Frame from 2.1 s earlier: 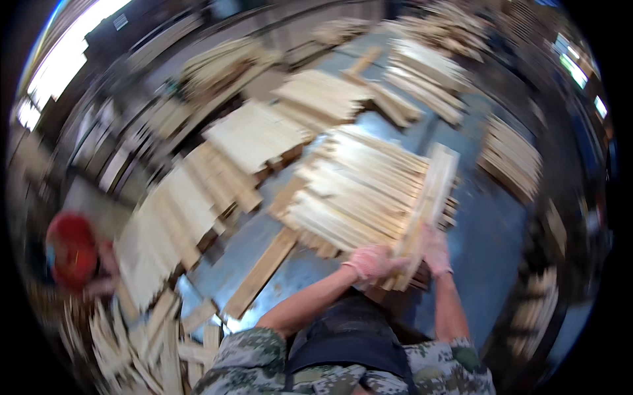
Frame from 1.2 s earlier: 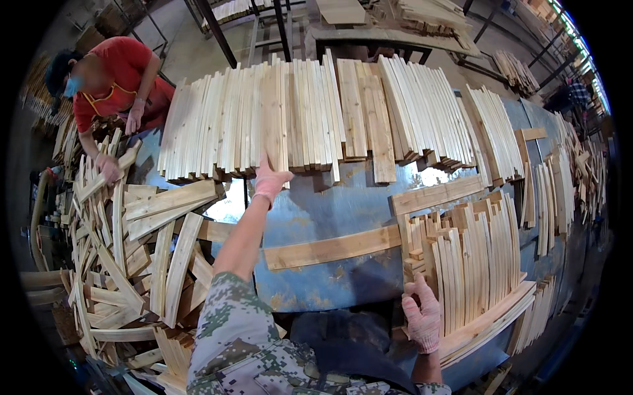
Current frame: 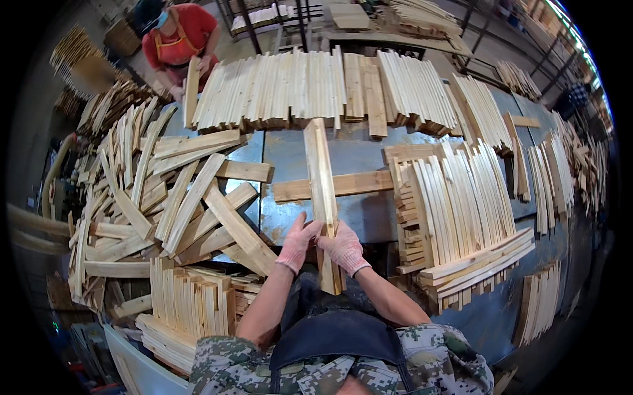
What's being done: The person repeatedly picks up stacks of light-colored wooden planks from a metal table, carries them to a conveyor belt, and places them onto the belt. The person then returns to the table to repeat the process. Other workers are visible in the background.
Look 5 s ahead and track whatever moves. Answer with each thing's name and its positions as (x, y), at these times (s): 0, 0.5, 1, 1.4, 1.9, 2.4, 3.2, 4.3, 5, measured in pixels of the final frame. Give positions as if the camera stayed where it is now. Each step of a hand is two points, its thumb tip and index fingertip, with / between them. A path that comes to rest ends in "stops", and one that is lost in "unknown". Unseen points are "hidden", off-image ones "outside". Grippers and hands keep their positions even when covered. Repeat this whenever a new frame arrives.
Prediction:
small bunch of wooden planks: (322, 202) (246, 214) (214, 244) (204, 266) (181, 297) (175, 334) (169, 337) hidden hidden
single pale wooden plank: hidden hidden hidden hidden hidden (179, 378) (164, 257) (485, 258) (486, 222)
left hand: (317, 223)/(309, 215) (263, 213)/(264, 211) (227, 235)/(232, 235) (208, 248)/(220, 254) (194, 286)/(201, 284) (192, 379)/(196, 368) (209, 277)/(192, 264) (431, 282)/(434, 275) (305, 153)/(297, 155)
right hand: (318, 241)/(329, 226) (298, 224)/(294, 225) (257, 261)/(258, 255) (240, 271)/(244, 276) (227, 311)/(219, 294) (212, 345)/(213, 333) (220, 293)/(205, 268) (481, 278)/(483, 274) (391, 135)/(401, 125)

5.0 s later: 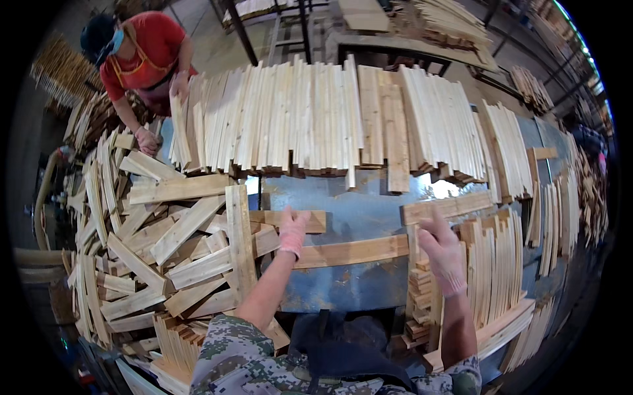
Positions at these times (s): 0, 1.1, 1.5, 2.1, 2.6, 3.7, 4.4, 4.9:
wide bundle of wooden planks: (309, 117) (313, 122) (312, 125) (312, 131) (311, 135) (321, 229) (317, 227) (311, 224)
left hand: (308, 213)/(297, 210) (281, 181)/(265, 182) (286, 182)/(264, 177) (273, 181)/(264, 175) (271, 188)/(261, 182) (275, 232)/(268, 227) (275, 230)/(269, 221) (262, 247)/(252, 228)
right hand: (421, 235)/(433, 209) (352, 147)/(371, 147) (348, 153)/(374, 139) (353, 181)/(364, 143) (359, 187)/(360, 153) (360, 220)/(366, 227) (357, 215)/(355, 211) (378, 220)/(374, 206)

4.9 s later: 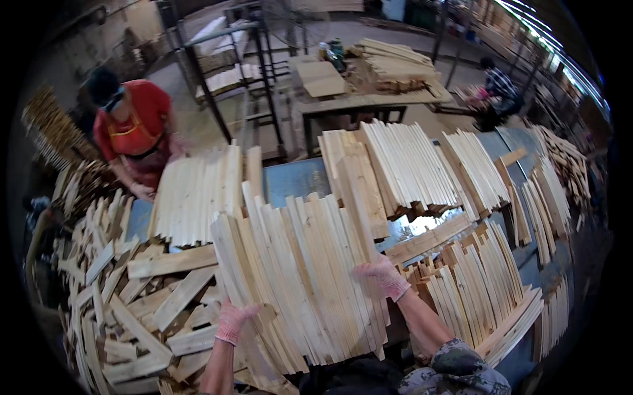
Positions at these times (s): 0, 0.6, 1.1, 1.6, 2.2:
wide bundle of wooden planks: (302, 281) outside outside hidden hidden
left hand: (259, 307)/(247, 291) outside unknown
right hand: (361, 267)/(356, 256) (318, 362)/(313, 349) outside unknown

